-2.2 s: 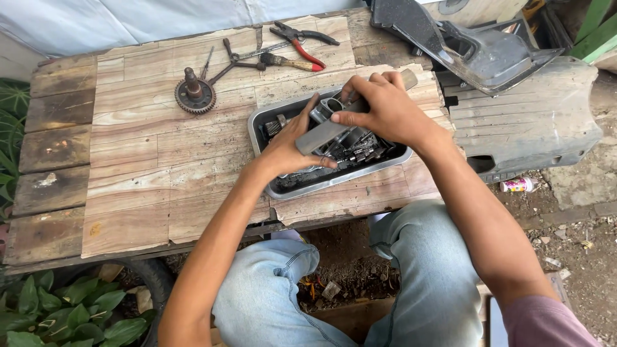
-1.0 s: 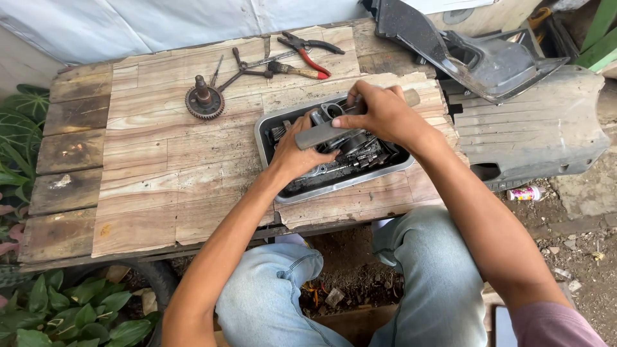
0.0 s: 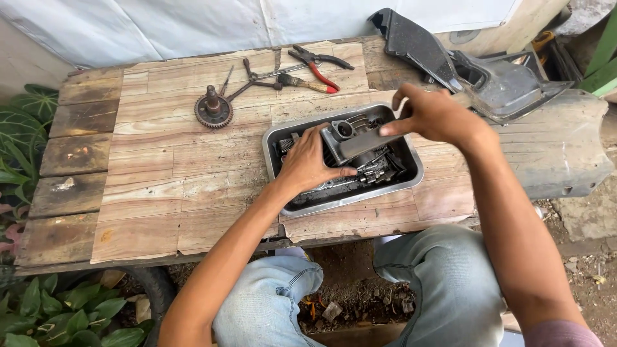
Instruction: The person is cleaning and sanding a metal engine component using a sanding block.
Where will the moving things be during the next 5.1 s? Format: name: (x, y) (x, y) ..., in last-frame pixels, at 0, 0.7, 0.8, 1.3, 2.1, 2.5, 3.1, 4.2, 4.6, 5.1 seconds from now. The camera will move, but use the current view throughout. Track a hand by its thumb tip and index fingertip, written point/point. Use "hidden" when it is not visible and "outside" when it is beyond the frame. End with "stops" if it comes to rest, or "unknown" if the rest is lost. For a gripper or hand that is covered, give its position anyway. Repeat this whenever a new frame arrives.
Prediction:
long grey sanding block: (386, 134) (364, 139) (381, 129) (362, 114) (354, 122) (369, 119) (372, 138) (363, 143) (355, 144) (360, 136)
left hand: (356, 168)/(328, 123) (352, 164)/(325, 124) (351, 162)/(325, 124) (355, 165)/(329, 126) (353, 166)/(332, 122) (341, 148)/(327, 123) (318, 129)/(326, 125) (320, 127)/(331, 118) (320, 156)/(329, 122) (350, 164)/(329, 125)
right hand: (379, 139)/(395, 113) (362, 142)/(377, 114) (374, 136)/(390, 112) (362, 115)/(382, 99) (353, 126)/(371, 112) (369, 120)/(387, 109) (370, 136)/(385, 125) (362, 140)/(376, 127) (355, 143)/(369, 128) (359, 131)/(374, 120)

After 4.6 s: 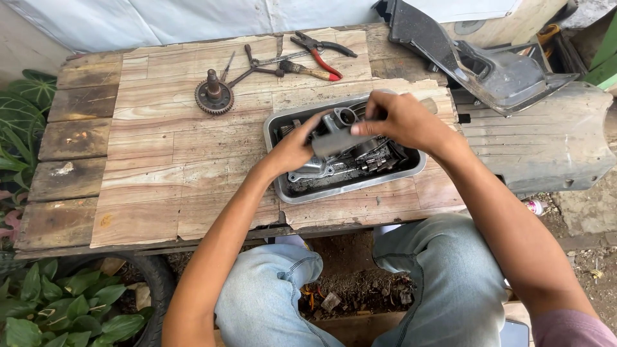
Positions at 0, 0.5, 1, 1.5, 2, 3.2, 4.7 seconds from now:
long grey sanding block: (356, 135) (361, 126) (376, 130) (374, 128) (375, 128) (368, 133) (373, 132)
left hand: (320, 147)/(330, 112) (351, 156)/(330, 116) (344, 158)/(330, 116) stops
right hand: (356, 133)/(370, 118) (360, 121)/(375, 111) (375, 128)/(386, 117) (372, 127)/(384, 111) (371, 128)/(381, 108) (366, 134)/(379, 117) (372, 133)/(390, 109)

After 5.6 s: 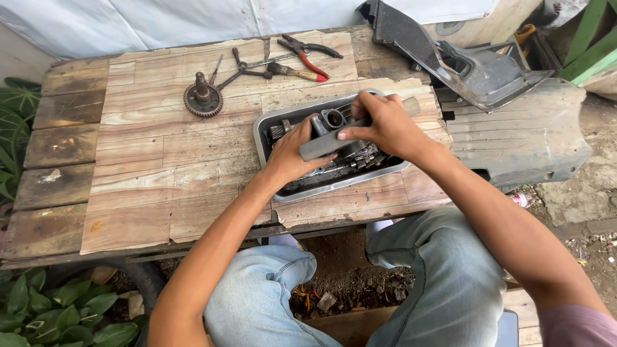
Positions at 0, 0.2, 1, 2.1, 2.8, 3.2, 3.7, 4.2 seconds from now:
long grey sanding block: (342, 138) (358, 106) (340, 108) (334, 121) (341, 122) (346, 110) (344, 117) (344, 118)
right hand: (338, 142)/(355, 116) (356, 108)/(373, 98) (341, 105)/(356, 106) (334, 111)/(344, 110) (342, 113)/(351, 114) stops

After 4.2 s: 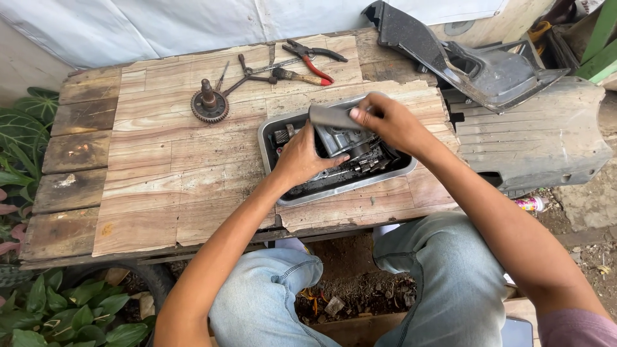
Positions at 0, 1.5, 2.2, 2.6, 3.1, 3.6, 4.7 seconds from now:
left hand: (345, 158)/(324, 121) (344, 159)/(321, 112) (337, 161)/(313, 110) (340, 159)/(315, 114) (339, 160)/(319, 116) stops
right hand: (352, 111)/(361, 113) (349, 114)/(361, 115) (349, 116)/(360, 117) (349, 118)/(358, 123) (355, 116)/(363, 112) (350, 132)/(341, 102) (346, 143)/(335, 110)

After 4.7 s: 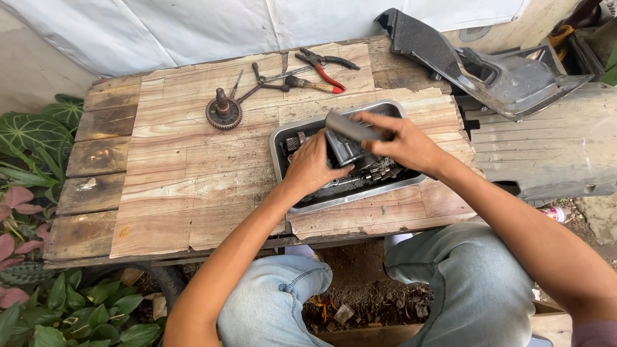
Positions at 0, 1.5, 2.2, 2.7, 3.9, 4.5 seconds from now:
right hand: (359, 152)/(349, 118) (356, 144)/(349, 111) (355, 142)/(350, 111) (364, 140)/(360, 104) (358, 144)/(342, 114) (360, 139)/(345, 110)

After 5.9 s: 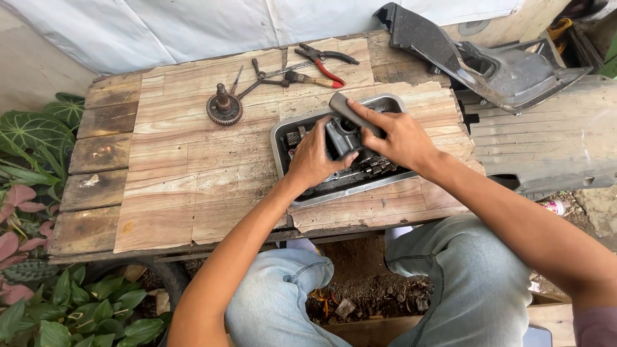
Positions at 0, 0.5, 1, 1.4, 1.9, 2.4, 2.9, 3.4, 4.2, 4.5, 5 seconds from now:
long grey sanding block: (364, 121) (369, 119) (369, 120) (363, 128) (358, 122) (358, 122) (356, 121) (360, 123) (355, 131) (350, 133) (358, 132)
right hand: (362, 137)/(345, 109) (366, 136)/(348, 110) (365, 137)/(345, 113) (363, 138)/(341, 115) (358, 132)/(337, 107) (354, 130)/(335, 105) (352, 129)/(336, 105) (354, 132)/(340, 106) (347, 134)/(342, 103) (342, 140)/(333, 109) (347, 137)/(337, 103)

